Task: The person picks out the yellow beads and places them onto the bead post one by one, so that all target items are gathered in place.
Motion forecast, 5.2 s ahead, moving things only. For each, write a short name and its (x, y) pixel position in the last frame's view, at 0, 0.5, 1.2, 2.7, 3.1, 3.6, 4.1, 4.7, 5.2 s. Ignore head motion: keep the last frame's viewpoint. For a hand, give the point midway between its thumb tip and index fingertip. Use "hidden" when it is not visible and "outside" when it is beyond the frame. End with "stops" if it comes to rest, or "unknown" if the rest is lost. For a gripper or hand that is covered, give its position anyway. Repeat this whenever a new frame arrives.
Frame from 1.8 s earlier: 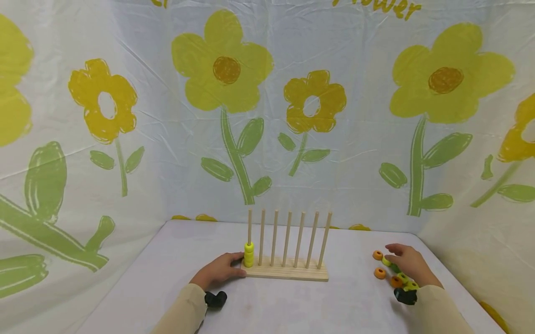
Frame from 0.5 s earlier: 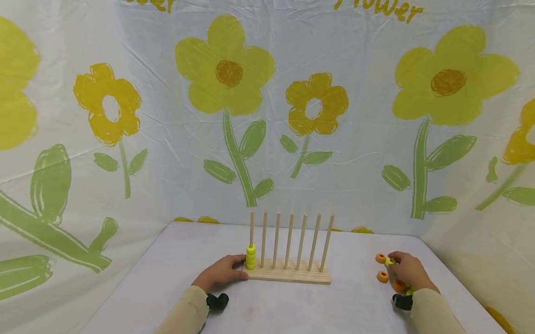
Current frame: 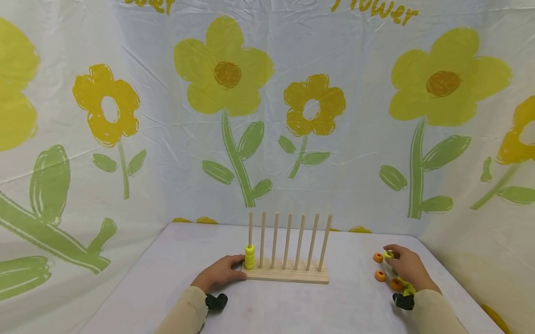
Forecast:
yellow bead: (388, 254) (381, 253) (368, 251) (333, 246) (323, 242) (313, 234) (301, 223) (286, 212) (276, 204)
right hand: (388, 256) (382, 255) (365, 254) (333, 248) (323, 246) (312, 238) (299, 227) (284, 214) (275, 206)

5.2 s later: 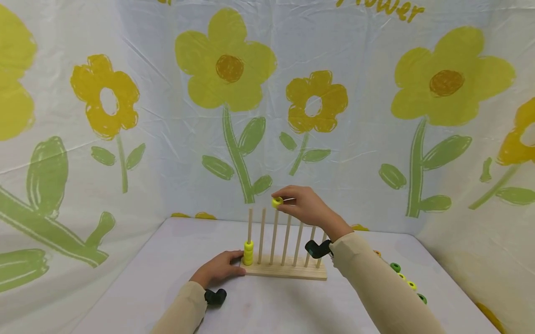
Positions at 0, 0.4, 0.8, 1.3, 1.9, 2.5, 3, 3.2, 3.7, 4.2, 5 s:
yellow bead: (277, 201) (268, 201) (263, 199) (256, 201) (251, 204) (250, 207) (249, 239) stops
right hand: (276, 203) (267, 202) (261, 200) (255, 202) (250, 205) (249, 209) (249, 210) (249, 210) (260, 212) (276, 217) (300, 227)

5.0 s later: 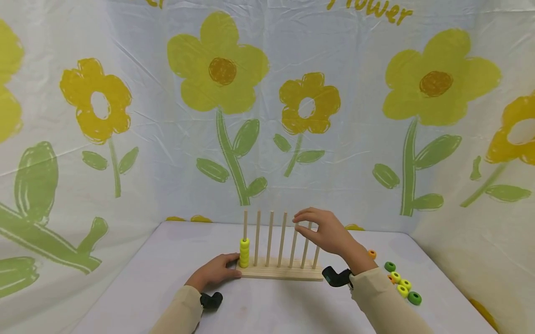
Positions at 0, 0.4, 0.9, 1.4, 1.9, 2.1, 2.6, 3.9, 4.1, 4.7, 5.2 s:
yellow bead: (402, 290) (402, 290) (402, 290) (402, 290) (402, 290) (402, 290) (402, 290) (400, 288) (399, 288) (398, 289) (388, 284)
right hand: (295, 228) (310, 232) (330, 239) (347, 250) (360, 265) (366, 270) (377, 278) (398, 291) (399, 293) (397, 292) (386, 288)

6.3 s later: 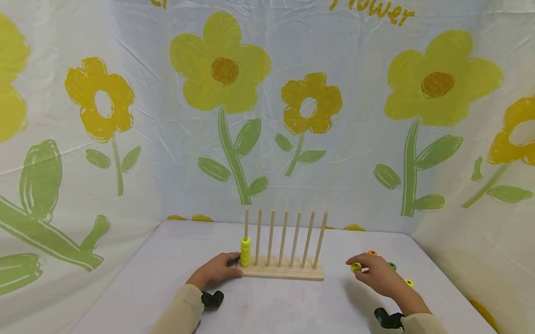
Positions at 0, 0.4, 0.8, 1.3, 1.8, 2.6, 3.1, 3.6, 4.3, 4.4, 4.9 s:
yellow bead: (356, 267) (342, 263) (330, 258) (317, 254) (305, 250) (289, 243) (281, 234) (273, 226) (262, 214) (260, 212) (254, 205)
right hand: (353, 271) (339, 266) (327, 261) (314, 257) (301, 254) (286, 246) (277, 237) (269, 228) (258, 216) (256, 214) (249, 208)

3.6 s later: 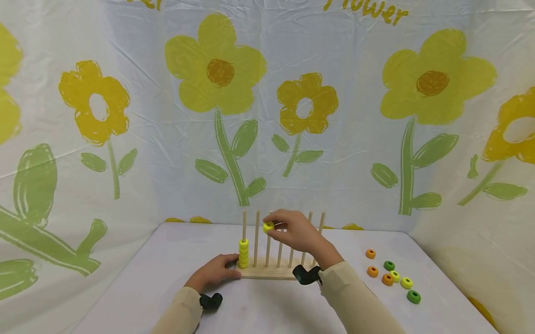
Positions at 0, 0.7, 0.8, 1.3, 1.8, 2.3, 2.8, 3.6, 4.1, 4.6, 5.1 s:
yellow bead: (268, 226) (256, 215) (254, 213) (248, 206) (243, 206) (242, 210) (243, 235) stops
right hand: (266, 229) (255, 217) (253, 215) (247, 209) (244, 208) (242, 211) (242, 212) (245, 215) (255, 218) (267, 223) (279, 230)

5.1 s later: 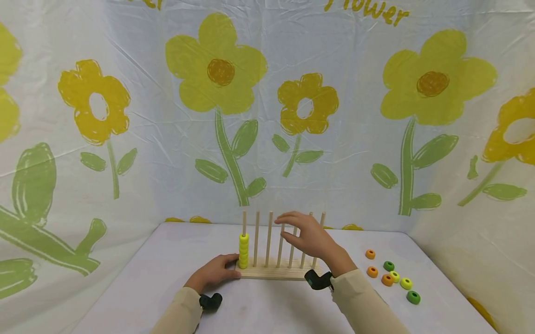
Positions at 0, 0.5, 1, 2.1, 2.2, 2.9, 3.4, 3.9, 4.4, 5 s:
right hand: (279, 230) (293, 237) (316, 244) (353, 258) (356, 260) (375, 271) (385, 273) (394, 278) (401, 281) (405, 285)

